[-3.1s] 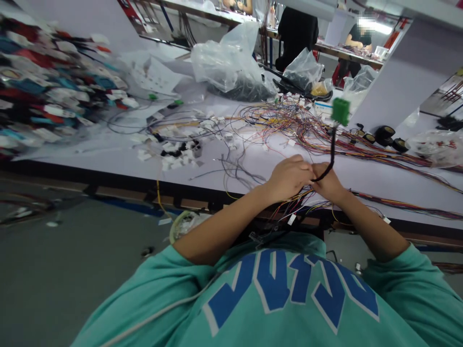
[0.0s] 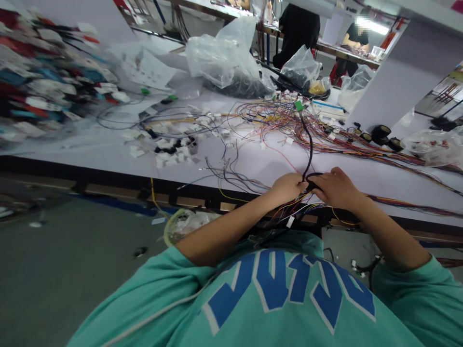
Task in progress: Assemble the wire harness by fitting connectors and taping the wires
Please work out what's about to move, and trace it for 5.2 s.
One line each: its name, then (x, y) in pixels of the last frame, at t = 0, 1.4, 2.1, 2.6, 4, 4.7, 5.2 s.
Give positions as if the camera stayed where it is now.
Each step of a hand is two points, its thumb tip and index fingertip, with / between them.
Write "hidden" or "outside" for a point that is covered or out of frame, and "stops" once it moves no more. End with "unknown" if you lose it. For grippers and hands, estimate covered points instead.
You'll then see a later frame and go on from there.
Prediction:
wire harness with black taped branch and green connector: (304, 179) (305, 183) (305, 175) (303, 176) (303, 179) (296, 183) (295, 185)
black tape roll: (315, 180) (323, 140) (347, 162) stops
left hand: (305, 184)/(304, 193) (309, 187)/(305, 191) (309, 171)/(302, 181) (258, 177)/(262, 176) (232, 215)/(234, 206) (242, 181)/(241, 178) (207, 155)/(207, 158)
right hand: (313, 190)/(310, 183) (316, 153)/(315, 155) (341, 162)/(340, 156) (304, 175)/(298, 172) (262, 186)/(258, 184) (249, 179)/(247, 183) (231, 177)/(233, 176)

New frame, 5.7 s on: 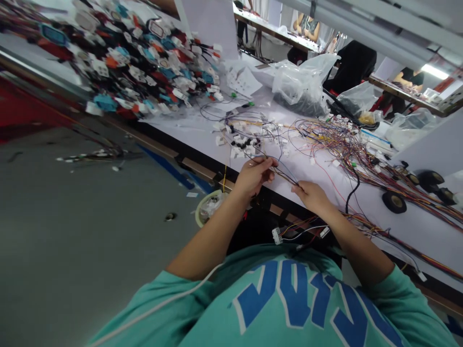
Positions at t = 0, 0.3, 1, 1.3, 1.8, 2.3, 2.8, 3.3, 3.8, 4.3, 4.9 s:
wire harness with black taped branch and green connector: (344, 214) (344, 215) (331, 211) (335, 208) (339, 204) (339, 205) (343, 206) (343, 206) (342, 205) stops
left hand: (275, 159)/(273, 163) (287, 166)/(289, 171) (270, 155)/(273, 164) (262, 150)/(262, 161) (265, 139)/(266, 150) (272, 162)/(268, 157) (275, 170)/(271, 167) (272, 172)/(270, 167) (285, 167)/(278, 171) (286, 167)/(278, 171) (283, 167)/(277, 170)
right hand: (291, 189)/(292, 194) (285, 191)/(283, 192) unknown

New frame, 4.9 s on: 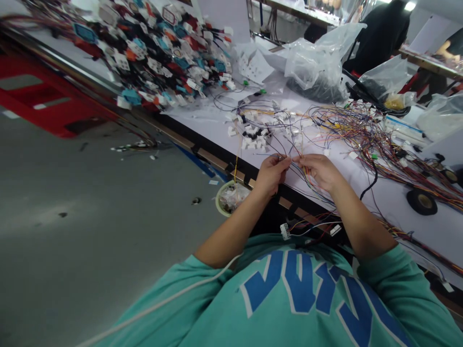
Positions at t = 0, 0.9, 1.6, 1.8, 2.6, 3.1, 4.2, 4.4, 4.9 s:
left hand: (294, 158)/(288, 162) (292, 157)/(285, 161) (297, 165)/(291, 160) (301, 164)/(292, 167) (275, 151)/(276, 156) (275, 152)/(273, 156) (272, 162)/(269, 163) stops
right hand: (299, 162)/(295, 160) (299, 170)/(297, 168) (297, 171)/(299, 171) (298, 170)/(300, 170) (305, 166)/(303, 161) (297, 160)/(289, 158) (271, 138)/(269, 146) (267, 137)/(267, 146) (288, 137)/(289, 134)

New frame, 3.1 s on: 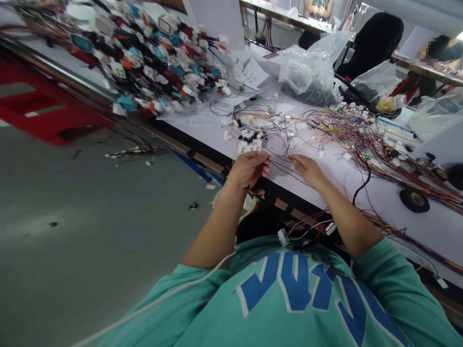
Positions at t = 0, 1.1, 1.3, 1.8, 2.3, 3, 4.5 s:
wire harness with black taped branch and green connector: (352, 202) (355, 197) (354, 197) (355, 192) (354, 211) (355, 210) (356, 207)
left hand: (270, 155)/(268, 158) (267, 164)/(265, 165) (268, 164)/(265, 165) (266, 167)/(265, 165) (265, 169)/(266, 166) (265, 169)/(267, 165) (269, 167)/(267, 165)
right hand: (293, 162)/(285, 160) (266, 141)/(265, 149) (263, 140)/(262, 149) (283, 139)/(284, 137) (368, 182)/(369, 188) (366, 196)/(362, 198) (364, 134)/(367, 143)

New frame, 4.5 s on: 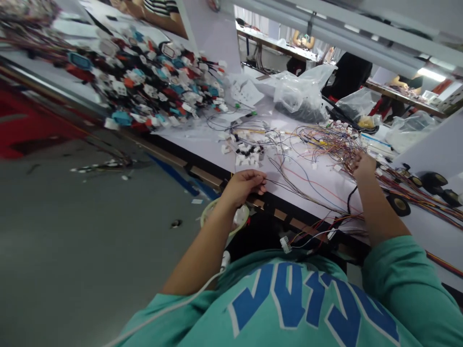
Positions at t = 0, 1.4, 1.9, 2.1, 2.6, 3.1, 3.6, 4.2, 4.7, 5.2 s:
small white connector: hidden hidden hidden hidden (262, 173) (265, 176) (267, 176) (269, 180) (269, 180) (265, 185)
left hand: (267, 179)/(265, 177) (253, 168)/(255, 163) (251, 161)/(252, 160) (251, 160)/(252, 160) (261, 171)/(260, 172) (265, 175)/(264, 175) (267, 175)/(265, 177) (269, 179)/(267, 180) (269, 179)/(266, 180) (266, 184)/(265, 184)
right hand: (350, 148)/(353, 155) (268, 175)/(269, 176) (272, 176)/(275, 176) (271, 175)/(273, 175) (274, 176)/(277, 177) (276, 178)/(277, 178) (279, 180)/(281, 181) (275, 184)/(278, 185) (272, 182)/(275, 184) (273, 171)/(268, 172)

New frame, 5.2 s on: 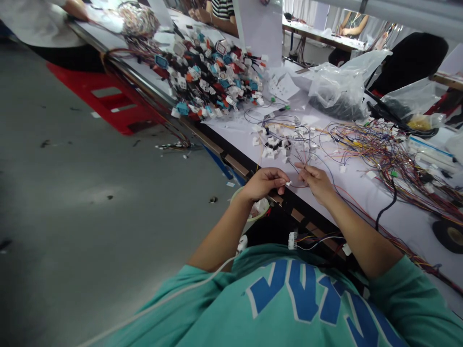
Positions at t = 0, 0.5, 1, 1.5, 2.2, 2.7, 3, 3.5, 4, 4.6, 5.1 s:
small white connector: (288, 183) (287, 177) (287, 177) (289, 179) (291, 183) (290, 183) (283, 195) (282, 200) (288, 194) (284, 198) (277, 198)
left hand: (289, 183)/(287, 182) (288, 178)/(285, 175) (286, 178)/(284, 174) (289, 180)/(286, 177) (290, 184)/(289, 183) (290, 185)/(288, 184) (284, 199)/(283, 194) (279, 203)/(279, 201) (284, 196)/(286, 198) (279, 194)/(284, 195) (277, 165)/(275, 164)
right hand: (298, 169)/(293, 170) (297, 176)/(299, 178) (297, 181)/(298, 184) (297, 184)/(298, 187) (295, 184)/(296, 186) (296, 182)/(296, 185) (327, 181)/(332, 174) (319, 192)/(319, 185) (328, 186)/(326, 175) (299, 162)/(300, 169) (279, 166)/(278, 171)

